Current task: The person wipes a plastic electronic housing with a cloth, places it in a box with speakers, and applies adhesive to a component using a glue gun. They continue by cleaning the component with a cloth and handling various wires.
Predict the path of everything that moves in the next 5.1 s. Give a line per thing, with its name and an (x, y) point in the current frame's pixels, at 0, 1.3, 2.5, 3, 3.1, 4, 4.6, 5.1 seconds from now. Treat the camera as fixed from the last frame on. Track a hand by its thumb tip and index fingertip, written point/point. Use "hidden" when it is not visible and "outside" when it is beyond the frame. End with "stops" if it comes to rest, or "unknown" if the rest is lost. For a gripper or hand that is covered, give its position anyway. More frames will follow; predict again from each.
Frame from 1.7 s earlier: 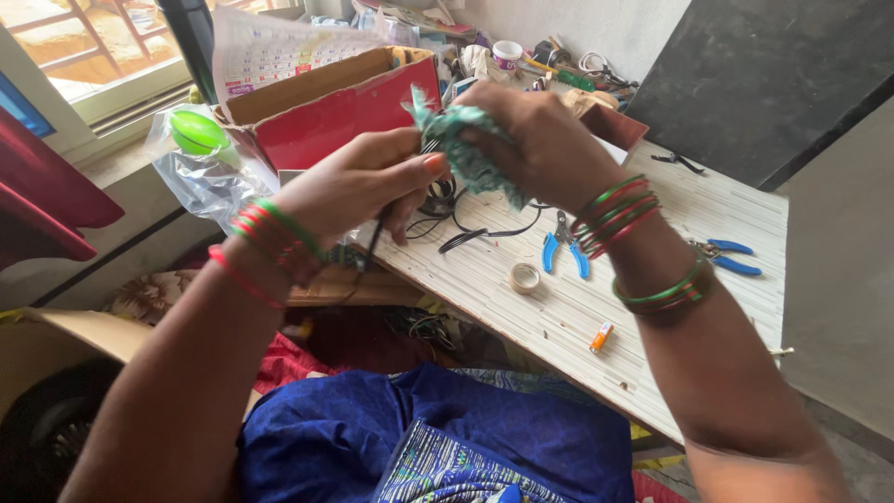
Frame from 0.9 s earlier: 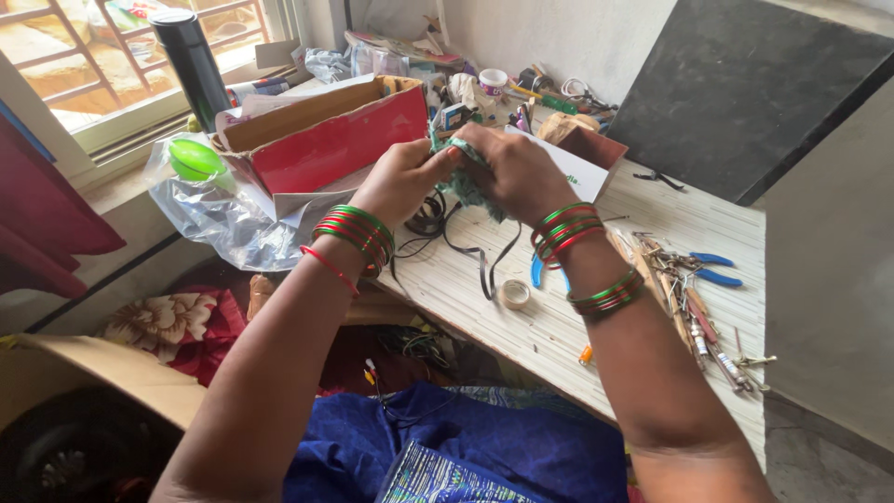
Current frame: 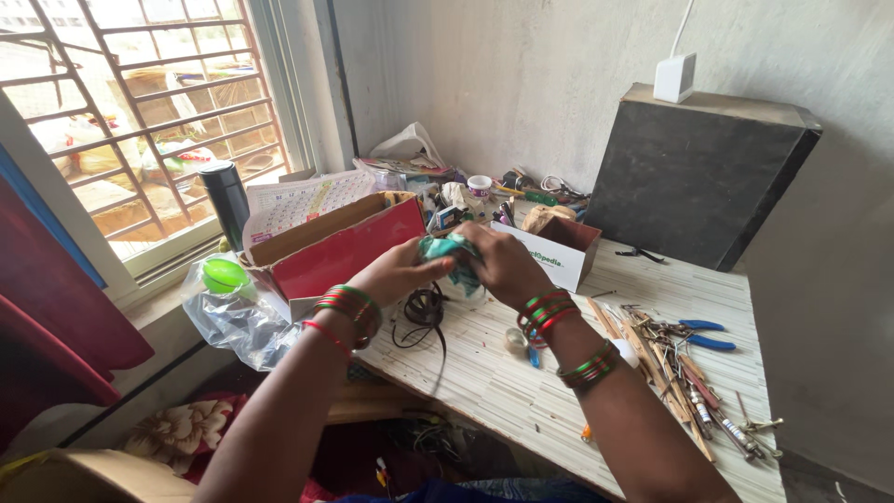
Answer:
green patterned cloth: (453, 260) (475, 250) (517, 285) (547, 331) stops
black cable with RCA plugs: (447, 258) (416, 198) (397, 208) (457, 253) (472, 268) (433, 307) (436, 300) (406, 273)
left hand: (452, 264)/(440, 262) (386, 183)/(390, 181) (411, 209)/(411, 205) (474, 256)/(477, 255) (490, 273)/(490, 271) (432, 315)/(425, 304) (347, 390)/(346, 397) (372, 401)/(370, 409)
right hand: (462, 254)/(454, 235) (496, 248)/(494, 230) (528, 292)/(530, 278) (516, 327)/(526, 278) (503, 323)/(508, 281) (485, 308)/(495, 270) (472, 295)/(477, 302) (446, 310)/(448, 281)

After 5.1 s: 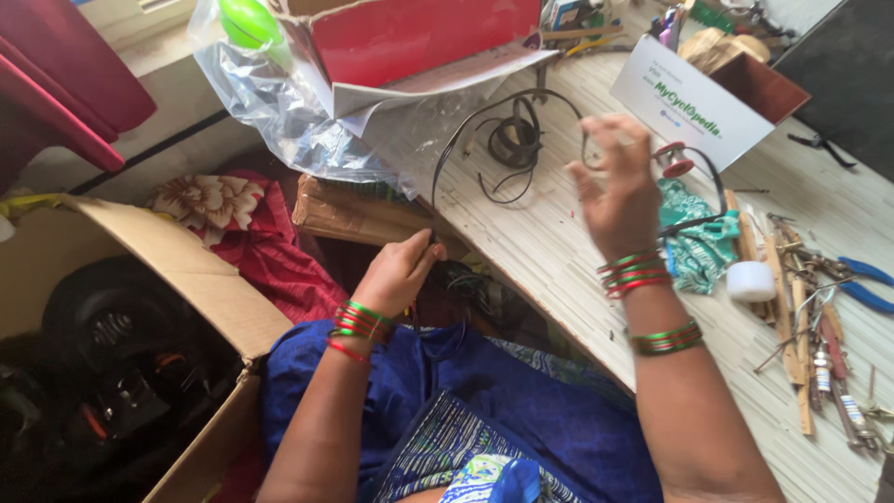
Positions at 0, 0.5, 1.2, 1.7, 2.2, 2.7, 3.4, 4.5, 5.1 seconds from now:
black cable with RCA plugs: (524, 95) (538, 193) (598, 205) (610, 161) (605, 202) (613, 186) (620, 205) (617, 173) (608, 192)
left hand: (437, 248)/(432, 254) (472, 252)/(453, 237) (537, 214)/(523, 204) (473, 215)/(473, 222) (533, 227)/(537, 252) (524, 266)/(528, 274) (550, 106)/(558, 109) (584, 104)/(602, 108) (578, 188)/(567, 206)
right hand: (566, 164)/(587, 123) (581, 174)/(579, 169) (535, 218)/(531, 194) (691, 143)/(681, 141) (561, 204)/(562, 194) (641, 163)/(643, 159) (527, 232)/(529, 221) (579, 200)/(581, 159) (602, 183)/(614, 173)

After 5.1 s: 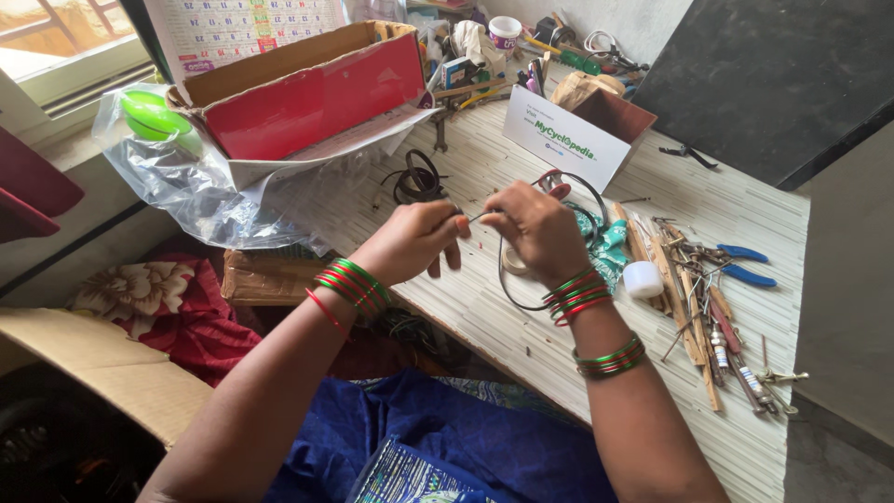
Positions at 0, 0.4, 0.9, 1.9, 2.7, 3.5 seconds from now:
black cable with RCA plugs: (489, 224) (488, 186) (476, 212) (495, 157) (527, 124) (531, 193)
left hand: (463, 223)/(460, 241) (443, 173)/(469, 182) (479, 148)/(474, 158) (516, 145)/(501, 141) (528, 124)/(531, 119) (553, 190)/(526, 209)
right hand: (481, 217)/(490, 207) (502, 209)/(503, 189) (462, 235)/(474, 220) (505, 200)/(502, 194) (541, 187)/(534, 174) (555, 174)/(558, 177)

